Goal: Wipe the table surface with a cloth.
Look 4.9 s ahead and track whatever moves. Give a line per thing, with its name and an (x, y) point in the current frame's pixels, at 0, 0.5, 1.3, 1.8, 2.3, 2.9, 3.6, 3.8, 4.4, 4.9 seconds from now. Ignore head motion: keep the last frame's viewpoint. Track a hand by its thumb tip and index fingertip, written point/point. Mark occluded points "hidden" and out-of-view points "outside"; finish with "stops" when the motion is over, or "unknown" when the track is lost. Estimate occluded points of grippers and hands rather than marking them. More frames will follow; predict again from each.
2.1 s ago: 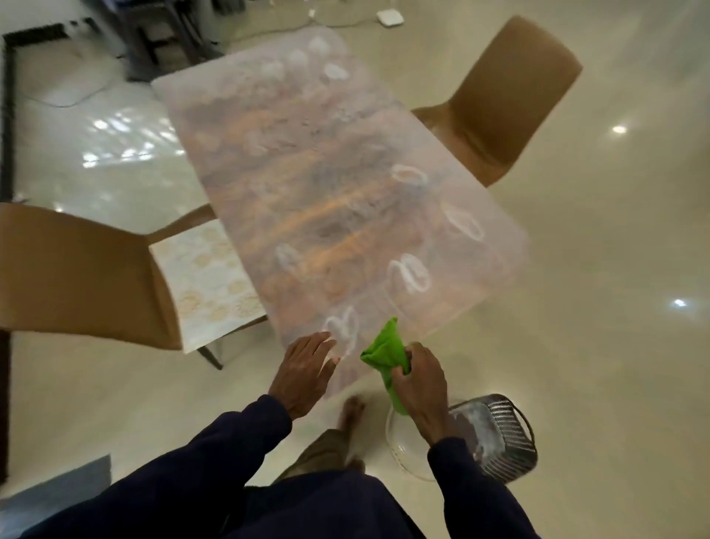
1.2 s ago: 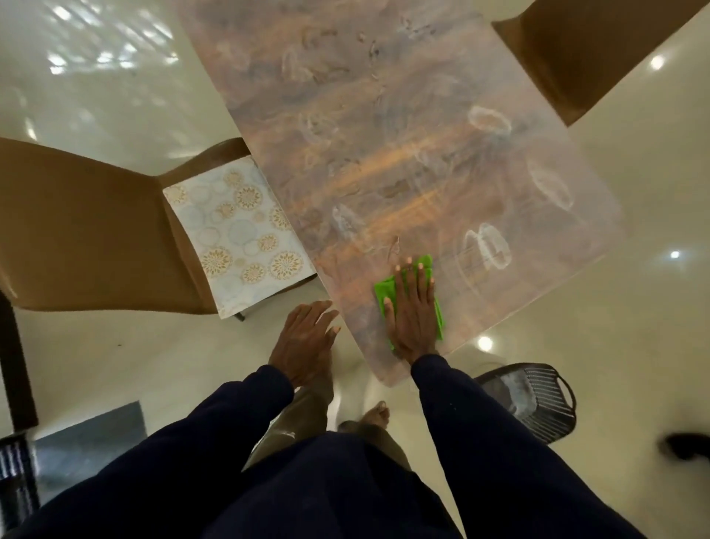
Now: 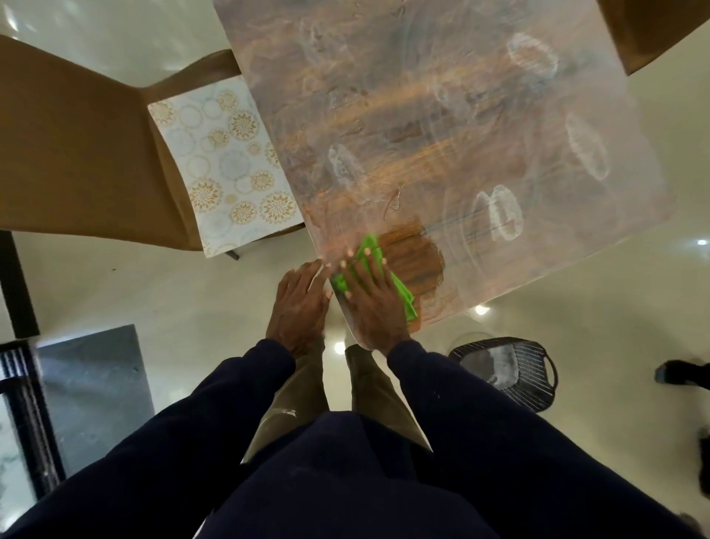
green cleaning cloth: (375, 281) (364, 255) (383, 321) (358, 272) (434, 271) (446, 300) (458, 231) (418, 235) (422, 245) (487, 221)
left hand: (323, 295)/(322, 268) (312, 310)/(307, 289) (312, 312)/(304, 292) (314, 307)/(301, 288) (319, 301)/(309, 279) (365, 285)/(354, 255) (378, 275)/(361, 246) stops
right hand: (344, 295)/(346, 264) (341, 269)/(338, 240) (373, 334)/(362, 307) (340, 284)/(328, 254) (407, 265)/(409, 237) (429, 293)/(425, 269) (442, 220)/(447, 196) (397, 235)/(396, 207) (401, 247)/(400, 219) (468, 211)/(473, 186)

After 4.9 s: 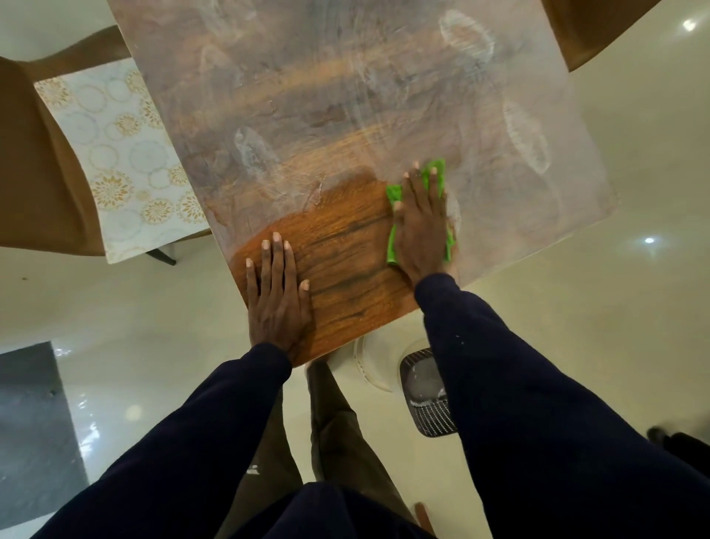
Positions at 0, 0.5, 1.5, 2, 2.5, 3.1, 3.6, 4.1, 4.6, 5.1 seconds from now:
green cleaning cloth: (420, 216) (462, 227) (443, 243) (421, 236) (432, 233) (451, 217) (477, 204) (518, 185) (534, 176) (551, 212)
left hand: (299, 279)/(279, 246) (362, 249)/(354, 214) (361, 250)/(354, 212) (363, 248)/(355, 211) (364, 250)/(355, 213) (362, 250)/(355, 211) (379, 247)/(373, 212) (427, 235)/(418, 199) stops
right hand: (398, 205)/(404, 177) (452, 212)/(457, 185) (430, 243)/(425, 213) (406, 239)/(405, 206) (409, 233)/(415, 204) (431, 212)/(440, 182) (457, 194)/(468, 172) (511, 166)/(519, 147) (519, 161)/(522, 140) (539, 208)/(534, 185)

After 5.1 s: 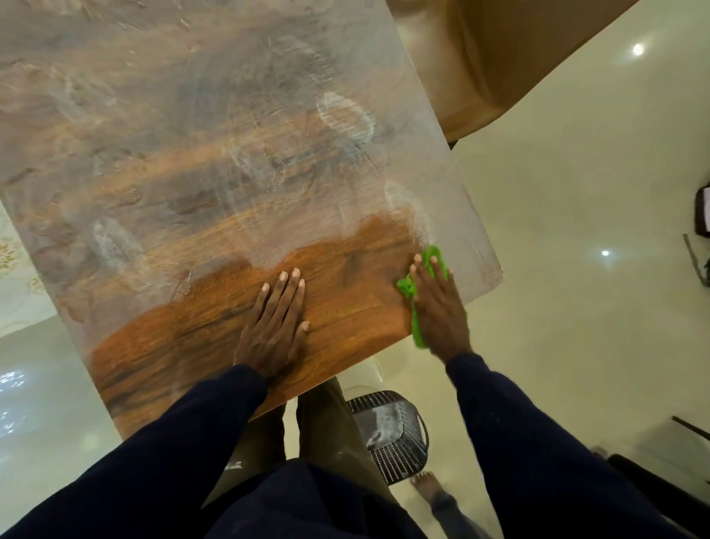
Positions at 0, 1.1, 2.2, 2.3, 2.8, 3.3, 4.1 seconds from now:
green cleaning cloth: (428, 296) (434, 284) (434, 246) (446, 266) (433, 200) (438, 186) (381, 184)
left hand: (304, 318)/(295, 280) (345, 292)/(324, 265) (353, 290)/(324, 271) (359, 286)/(329, 271) (372, 280)/(339, 271) stops
right hand: (415, 292)/(415, 266) (425, 297)/(413, 266) (412, 262)/(399, 236) (436, 289)/(422, 260) (416, 210)/(398, 189) (423, 189)/(402, 171) (371, 195)/(347, 175)

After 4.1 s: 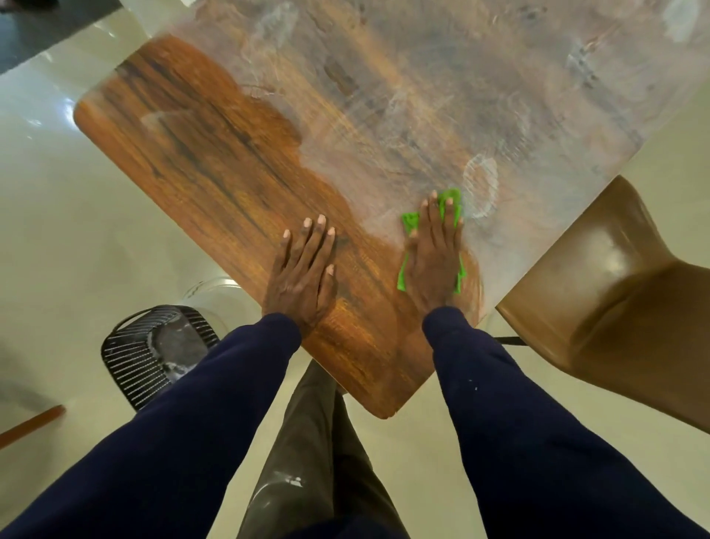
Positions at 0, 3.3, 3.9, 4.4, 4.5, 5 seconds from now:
green cleaning cloth: (432, 242) (504, 190) (513, 199) (507, 232) (517, 198) (500, 249)
left hand: (325, 265)/(322, 229) (417, 246)/(409, 211) stops
right hand: (416, 235)/(425, 205) (493, 182)/(493, 153) (494, 196)/(493, 166) (490, 232)/(488, 197) (499, 194)/(499, 163) (484, 249)/(476, 218)

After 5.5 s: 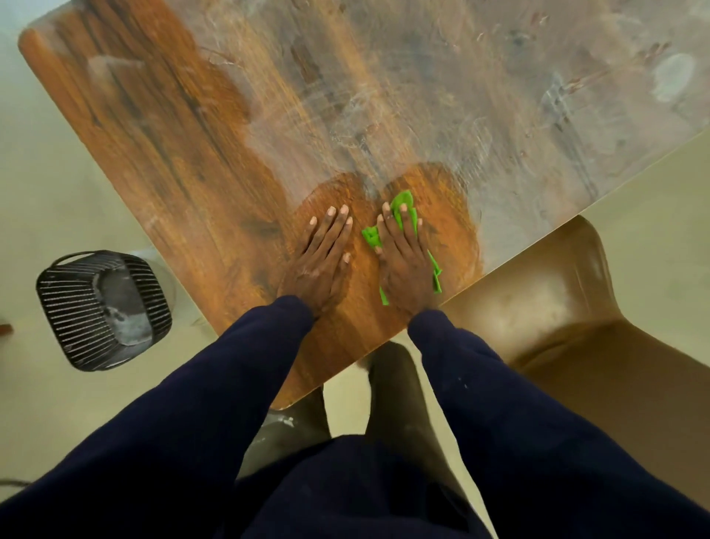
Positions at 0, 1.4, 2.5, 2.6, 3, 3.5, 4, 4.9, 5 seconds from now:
green cleaning cloth: (402, 249) (493, 219) (523, 141) (500, 171) (562, 163) (514, 216) (470, 154) (420, 195) (435, 152)
left hand: (342, 251)/(343, 218) (417, 223)/(410, 191) (418, 225)/(410, 193) (419, 224)/(411, 192) (415, 225)/(408, 193) (417, 225)/(410, 193) (416, 225)/(411, 193) (256, 234)/(227, 209) (254, 233)/(225, 208)
right hand: (378, 246)/(388, 215) (469, 227)/(468, 193) (505, 136)/(508, 106) (482, 169)/(483, 136) (550, 150)/(548, 124) (504, 214)/(493, 184) (454, 152)/(452, 121) (412, 191)/(393, 164) (422, 150)/(412, 121)

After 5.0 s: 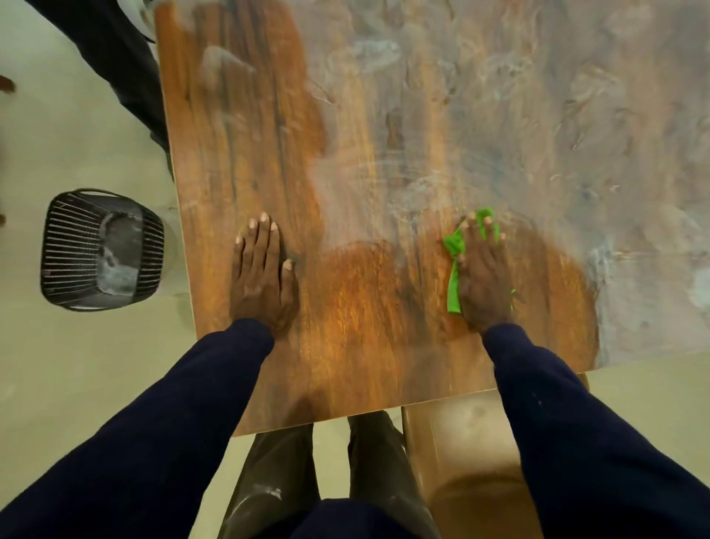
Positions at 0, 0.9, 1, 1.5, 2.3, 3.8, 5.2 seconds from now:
green cleaning cloth: (477, 262) (413, 218) (365, 221) (417, 231) (404, 220) (385, 160) (507, 246)
left hand: (280, 260)/(265, 225) (281, 260)/(266, 227) (280, 260)/(265, 227) (279, 259)/(264, 226) (280, 261)/(267, 226) (273, 194)/(266, 156) (372, 198)/(367, 166)
right hand: (466, 255)/(468, 225) (395, 203)/(407, 175) (350, 210)/(360, 179) (399, 222)/(398, 189) (387, 214)/(396, 182) (374, 152)/(388, 122) (501, 234)/(512, 210)

